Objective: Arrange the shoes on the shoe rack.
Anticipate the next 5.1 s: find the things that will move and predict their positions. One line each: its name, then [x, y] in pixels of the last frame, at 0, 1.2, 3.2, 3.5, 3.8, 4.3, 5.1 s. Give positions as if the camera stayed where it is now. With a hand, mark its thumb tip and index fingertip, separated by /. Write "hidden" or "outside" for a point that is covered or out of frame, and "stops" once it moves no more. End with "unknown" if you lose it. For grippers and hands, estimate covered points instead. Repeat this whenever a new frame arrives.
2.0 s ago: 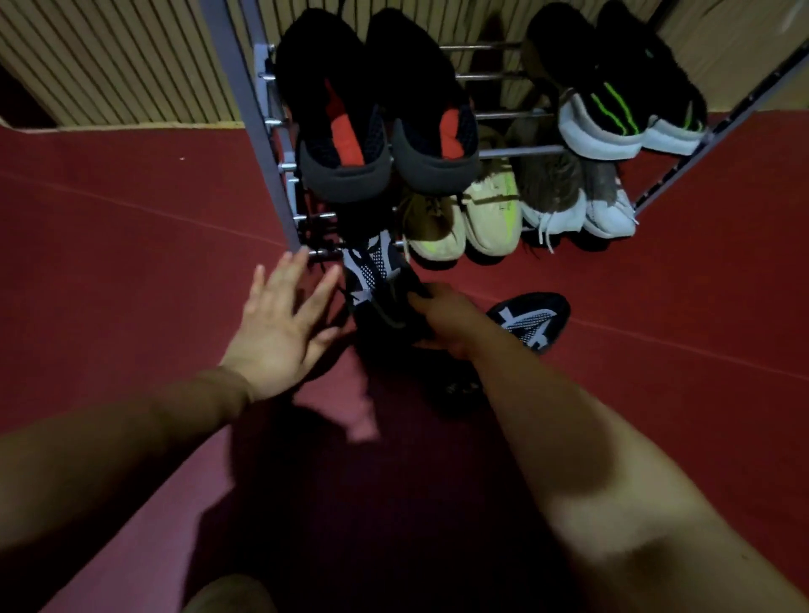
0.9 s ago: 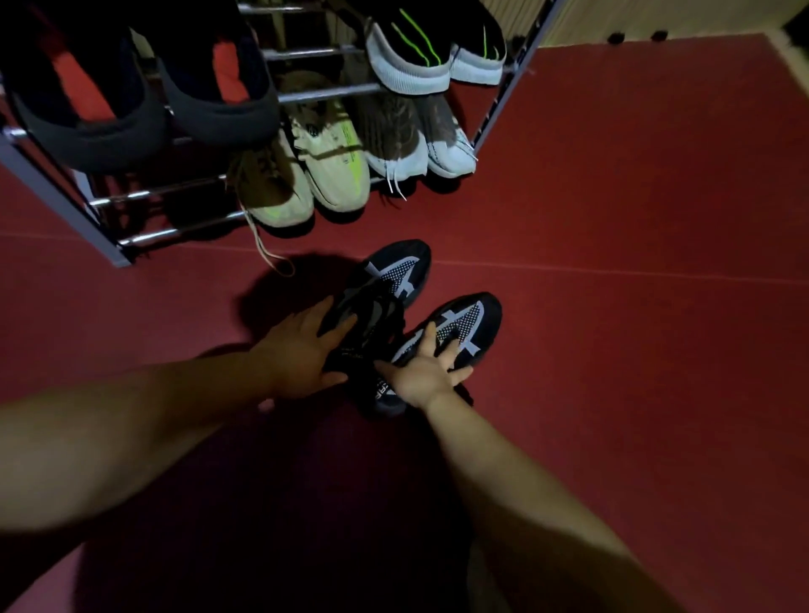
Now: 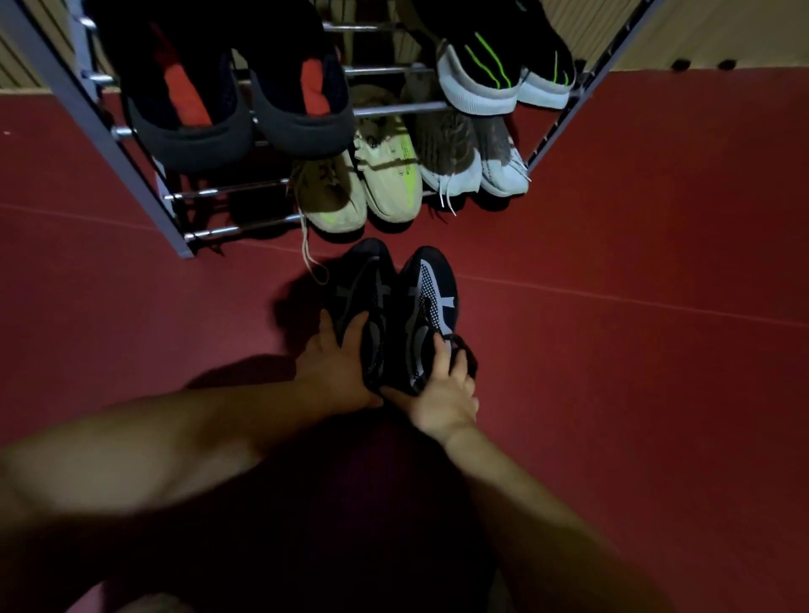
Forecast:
black sneaker with white pattern: [427, 316] [399, 248] [250, 206] [274, 200] stops
black sneaker with white pattern: [362, 303] [264, 215] [181, 202] [202, 218] stops
pale yellow sneaker: [329, 192] [329, 192] [329, 192] [329, 192] [338, 193] [364, 183] [362, 234]
left hand: [382, 397]/[364, 306] [309, 278]/[282, 199] [248, 239]/[210, 193] [309, 262]/[289, 173] [308, 240]/[295, 177] [313, 242]/[300, 184] [287, 266]/[278, 191]
right hand: [383, 384]/[438, 332] [381, 329]/[426, 280] [258, 256]/[264, 175] [315, 214]/[332, 211] [330, 215]/[354, 206] [381, 217]/[405, 177] [354, 293]/[402, 218]

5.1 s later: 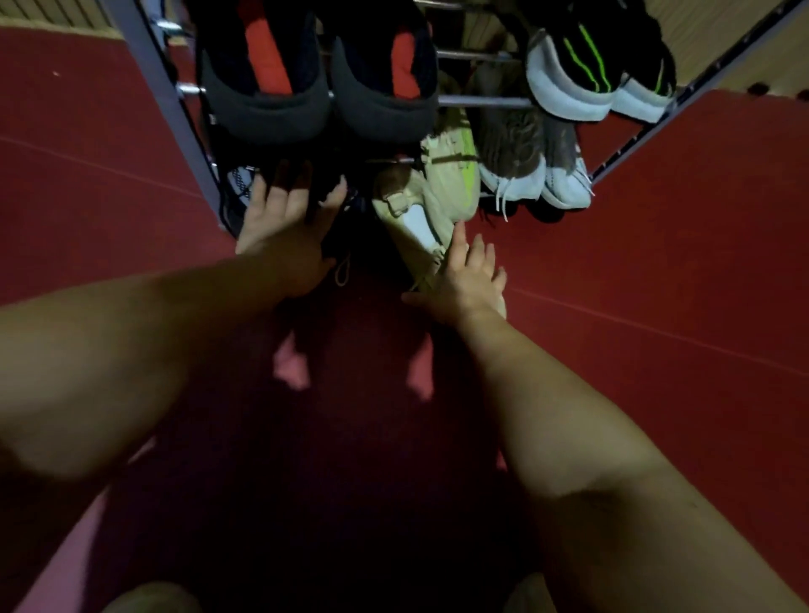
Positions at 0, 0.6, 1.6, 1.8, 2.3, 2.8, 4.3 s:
pale yellow sneaker: [423, 234] [478, 280] [535, 308] [535, 308] [535, 308] [535, 308] [529, 331]
pale yellow sneaker: [451, 162] [451, 162] [451, 162] [451, 162] [452, 208] [444, 195] [471, 311]
left hand: [338, 256]/[342, 176] [362, 269]/[370, 205] [374, 378]/[381, 306] [375, 379]/[382, 308] [374, 377]/[380, 307] [374, 378]/[382, 306] [444, 380]/[434, 301]
right hand: [401, 294]/[463, 221] [471, 326]/[505, 248] [462, 239]/[485, 226] [448, 208]/[465, 206] [465, 285]/[477, 279] [416, 233]/[482, 203] [476, 388]/[534, 345]

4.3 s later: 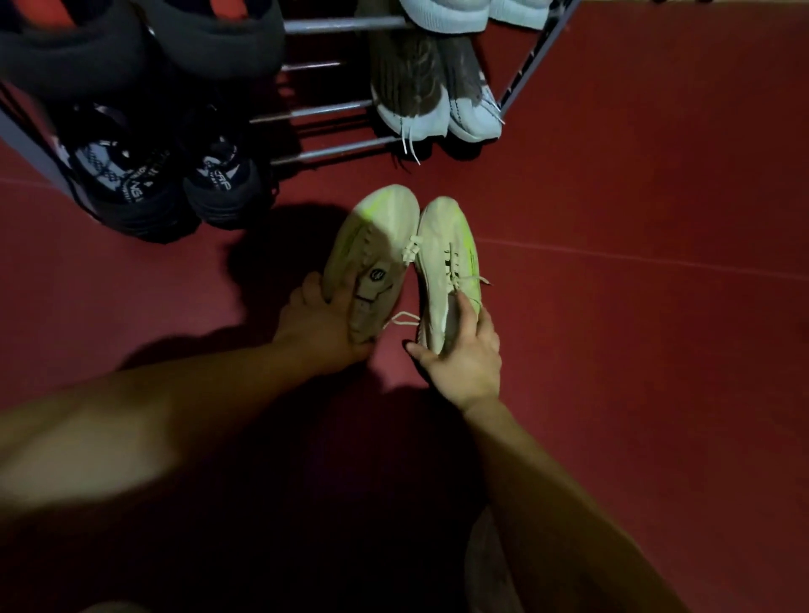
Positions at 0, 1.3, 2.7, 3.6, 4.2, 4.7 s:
pale yellow sneaker: [449, 272] [390, 132] [367, 111] stops
pale yellow sneaker: [373, 259] [320, 106] [306, 89] [308, 108] stops
white knit sneaker: [410, 86] [410, 86] [421, 93] [454, 176] [469, 278] [456, 267]
left hand: [374, 338]/[350, 260] [356, 220]/[369, 140] [362, 184]/[355, 116] [386, 172]/[352, 133] [348, 318]/[332, 256] [337, 337]/[326, 271]
right hand: [408, 339]/[460, 286] [398, 235]/[397, 179] [382, 121]/[390, 105] [486, 250]/[486, 240] [522, 348]/[517, 347] [409, 269]/[466, 210]

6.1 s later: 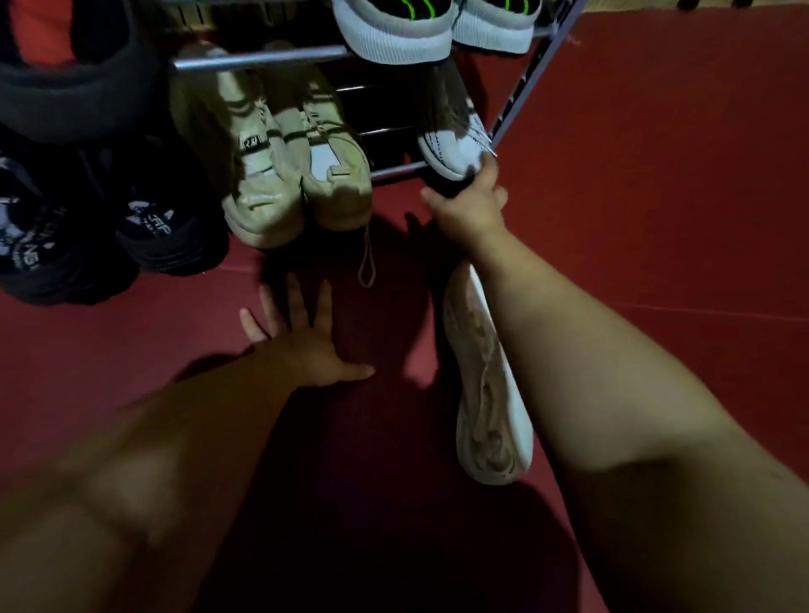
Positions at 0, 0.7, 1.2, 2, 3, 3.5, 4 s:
white knit sneaker: [487, 373] [487, 373] [487, 373] [487, 373] [451, 346] [488, 312] [514, 265]
white knit sneaker: [451, 123] [450, 158] [457, 165] [332, 408] [372, 382] [419, 383] [473, 172]
left hand: [375, 369]/[324, 282] [376, 369]/[324, 284] [377, 367]/[324, 283] [305, 399]/[292, 335] [402, 488]/[419, 402] [447, 500]/[442, 406] [520, 254]/[499, 203]
right hand: [426, 189]/[484, 157] [437, 208]/[501, 191] [431, 195]/[493, 159] [428, 366]/[331, 306] [440, 468]/[459, 372] [482, 412]/[499, 353] [520, 359]/[529, 296]

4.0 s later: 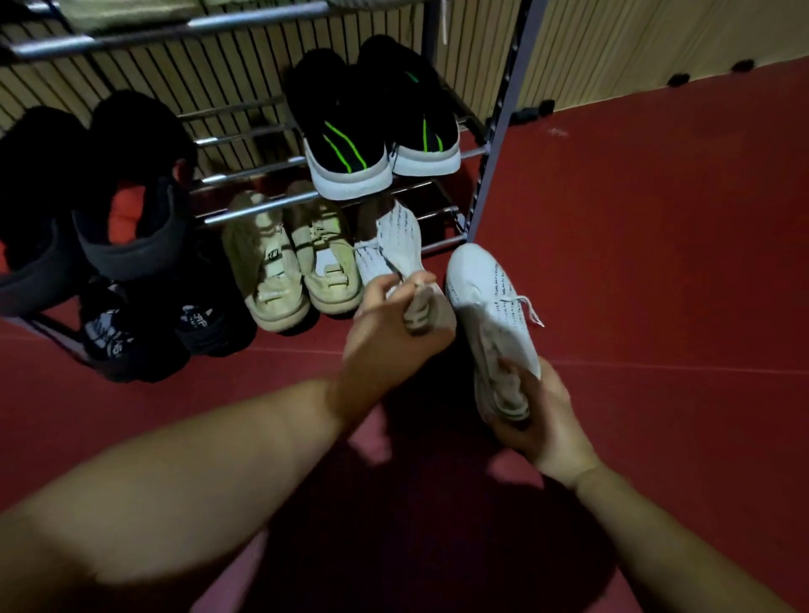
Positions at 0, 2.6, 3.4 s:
white knit sneaker: [493, 331] [435, 216] [445, 220]
white knit sneaker: [398, 265] [385, 235] [380, 232]
left hand: [453, 324]/[438, 283] [399, 269]/[381, 247] [363, 278]/[335, 243]
right hand: [487, 419]/[497, 359] [429, 242]/[429, 222] [419, 281]/[427, 228]

